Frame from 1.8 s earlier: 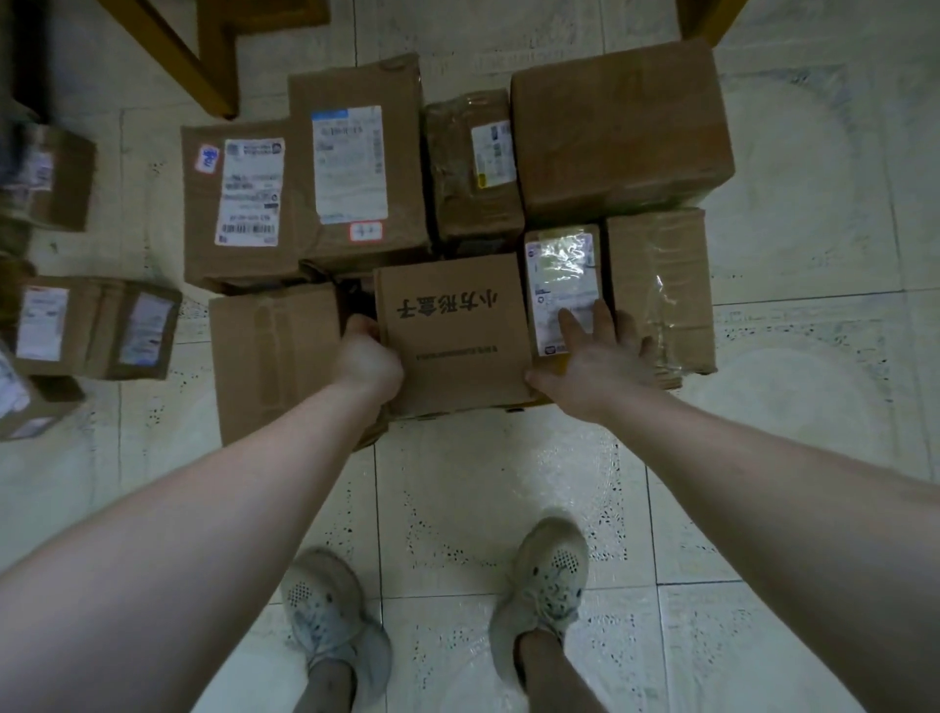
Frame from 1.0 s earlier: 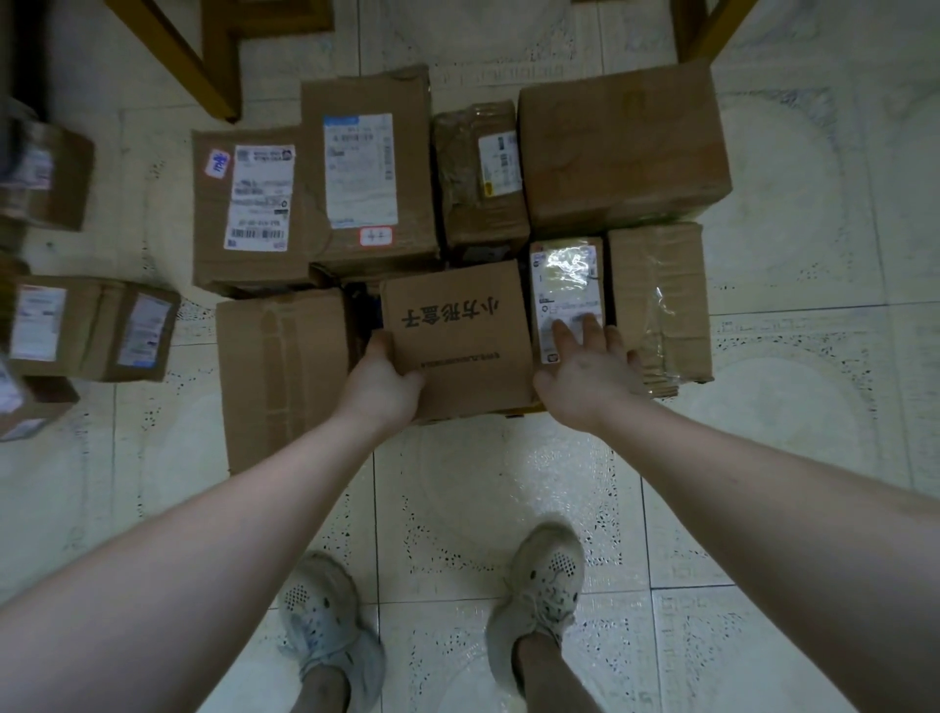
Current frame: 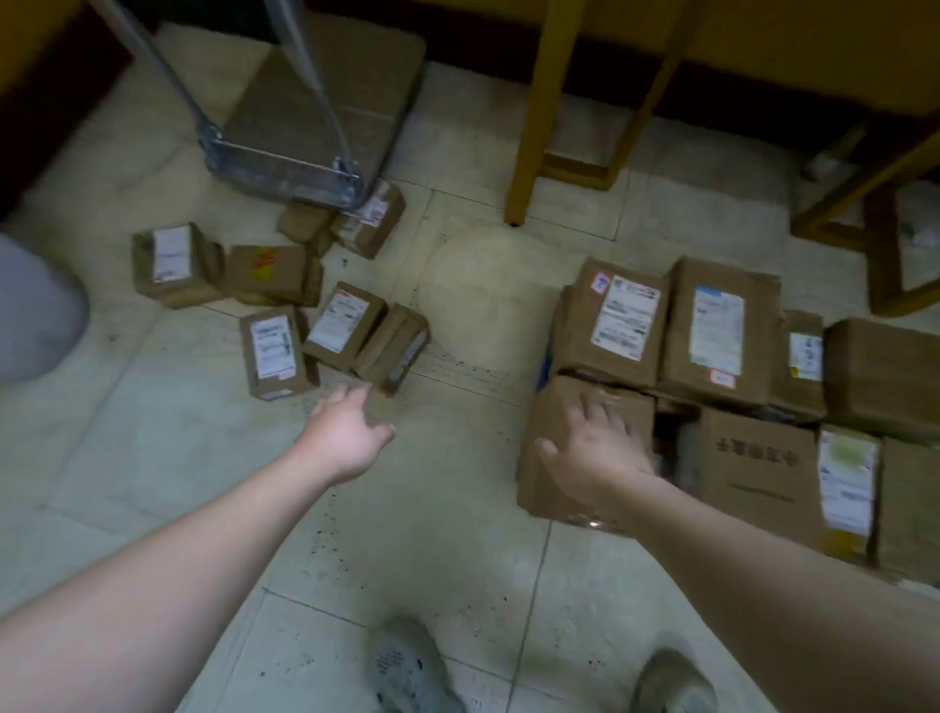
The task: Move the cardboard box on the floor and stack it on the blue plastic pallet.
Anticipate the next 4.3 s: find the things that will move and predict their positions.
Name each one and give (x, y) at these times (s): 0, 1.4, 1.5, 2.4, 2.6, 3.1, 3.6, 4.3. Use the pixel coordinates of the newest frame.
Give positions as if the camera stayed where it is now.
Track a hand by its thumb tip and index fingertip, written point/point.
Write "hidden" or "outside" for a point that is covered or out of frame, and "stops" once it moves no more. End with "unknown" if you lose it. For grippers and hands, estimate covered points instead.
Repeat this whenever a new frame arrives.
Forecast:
flat cardboard box with blue-cornered white label: (394, 348) (397, 349) (399, 351) outside outside hidden hidden hidden
left hand: (395, 418)/(364, 373) (369, 329)/(372, 325) (379, 339)/(381, 338) outside unknown
right hand: (539, 433)/(564, 389) (384, 337)/(422, 346) (379, 345)/(411, 344) outside unknown

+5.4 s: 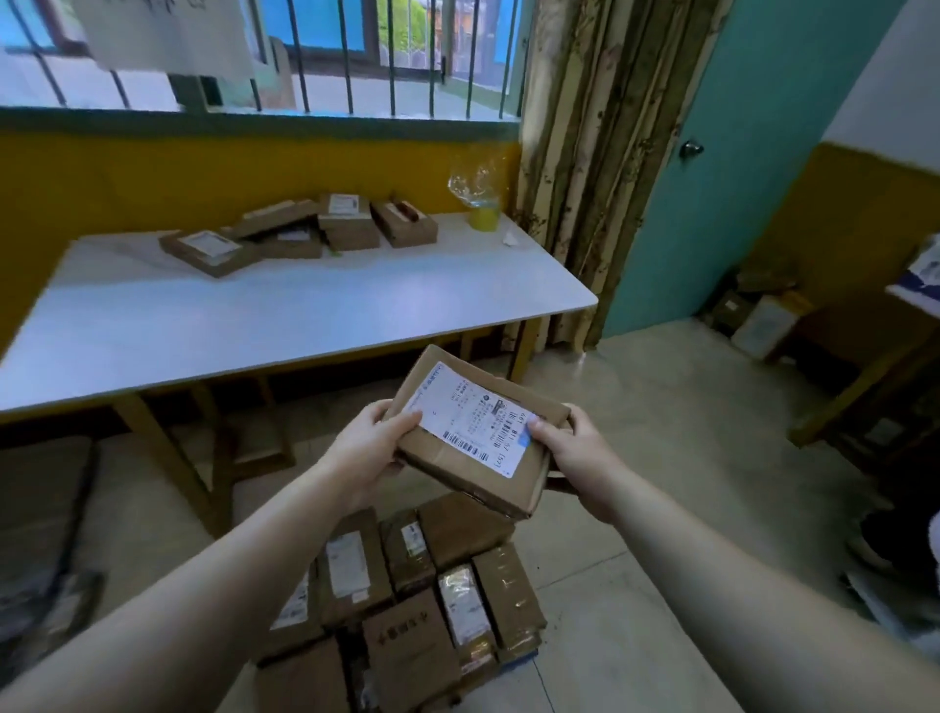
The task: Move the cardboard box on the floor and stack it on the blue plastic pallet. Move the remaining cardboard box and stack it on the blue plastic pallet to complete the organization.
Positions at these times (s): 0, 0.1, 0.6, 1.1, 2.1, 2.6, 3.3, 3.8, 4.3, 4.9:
flat cardboard box with blue-cornered white label: (474, 429) (478, 439) (528, 486) (519, 582) (509, 587) stops
left hand: (420, 409)/(404, 402) (422, 425)/(404, 420) (526, 499)/(504, 493) (508, 595)/(486, 582) (424, 634)/(379, 600) outside outside outside outside (2, 663)/(5, 651)
right hand: (527, 421)/(538, 417) (522, 421)/(535, 415) (559, 490)/(559, 471) (542, 597)/(545, 580) (502, 578)/(501, 545) (192, 689)/(212, 602) outside outside outside (39, 644)/(79, 624)

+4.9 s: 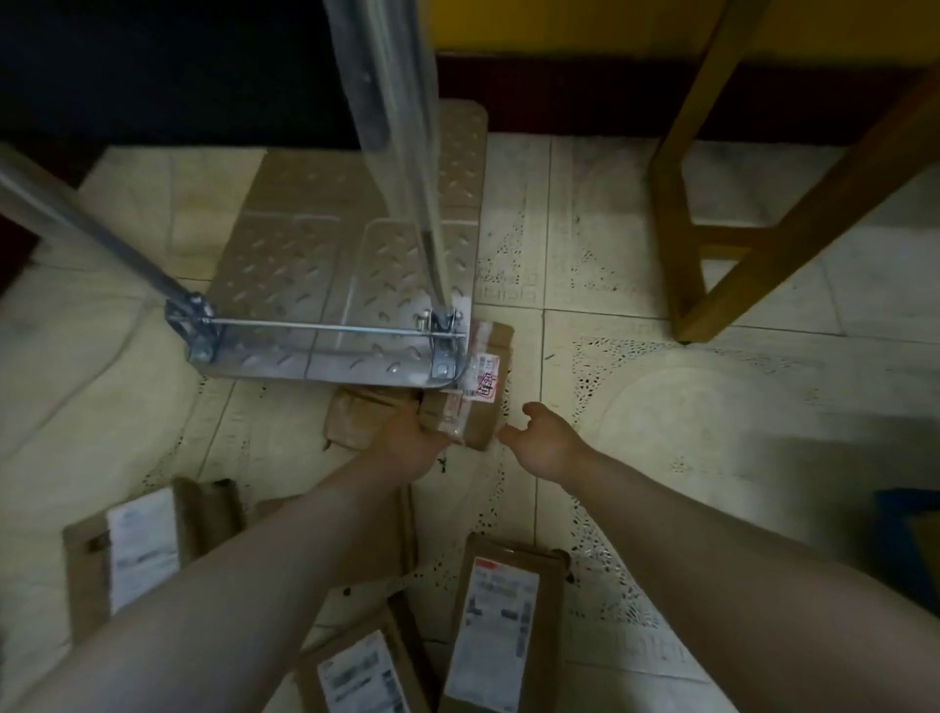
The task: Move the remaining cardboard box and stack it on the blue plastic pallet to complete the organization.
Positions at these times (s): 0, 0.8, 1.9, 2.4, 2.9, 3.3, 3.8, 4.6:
cardboard box with red-printed tape and red sticker: (470, 382) (514, 441) hidden hidden hidden hidden hidden outside
left hand: (452, 432)/(456, 414) (501, 474)/(466, 457) unknown
right hand: (494, 421)/(525, 406) (523, 463)/(542, 468) unknown

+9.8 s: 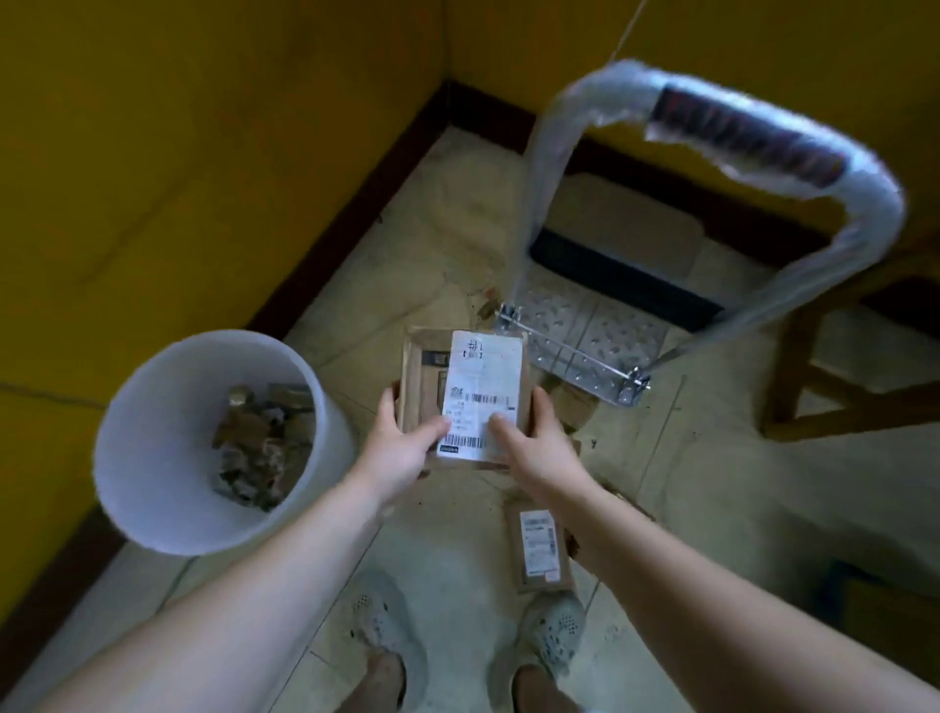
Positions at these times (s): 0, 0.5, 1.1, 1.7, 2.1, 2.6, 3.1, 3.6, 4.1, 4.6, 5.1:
square taped box with black print and white label: (466, 395) hidden hidden hidden hidden hidden hidden outside outside outside outside
left hand: (449, 419)/(408, 385) (415, 581)/(336, 286) unknown

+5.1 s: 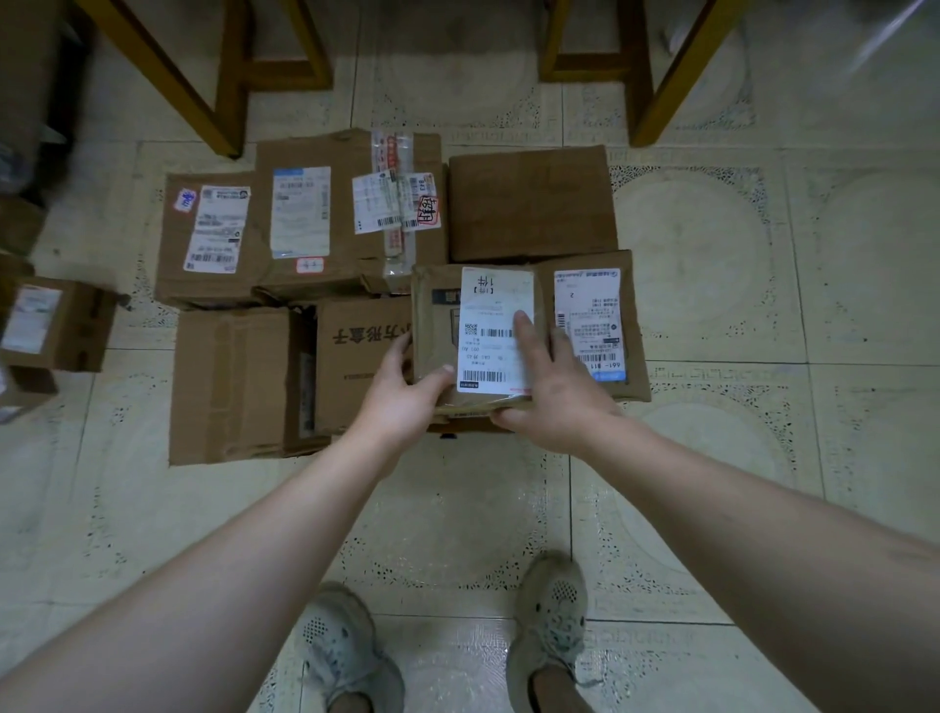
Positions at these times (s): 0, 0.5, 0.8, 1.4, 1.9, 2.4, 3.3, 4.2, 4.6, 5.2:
square taped box with black print and white label: (477, 337) (475, 360) (475, 360) hidden hidden hidden hidden hidden hidden hidden
small tape-wrapped cardboard box: (18, 225) (18, 225) (18, 225) (18, 225) (18, 225) (18, 225) (18, 225) outside outside outside
left hand: (448, 364)/(404, 327) (296, 369)/(250, 311) outside unknown
right hand: (494, 411)/(516, 307) (432, 409)/(479, 269) unknown

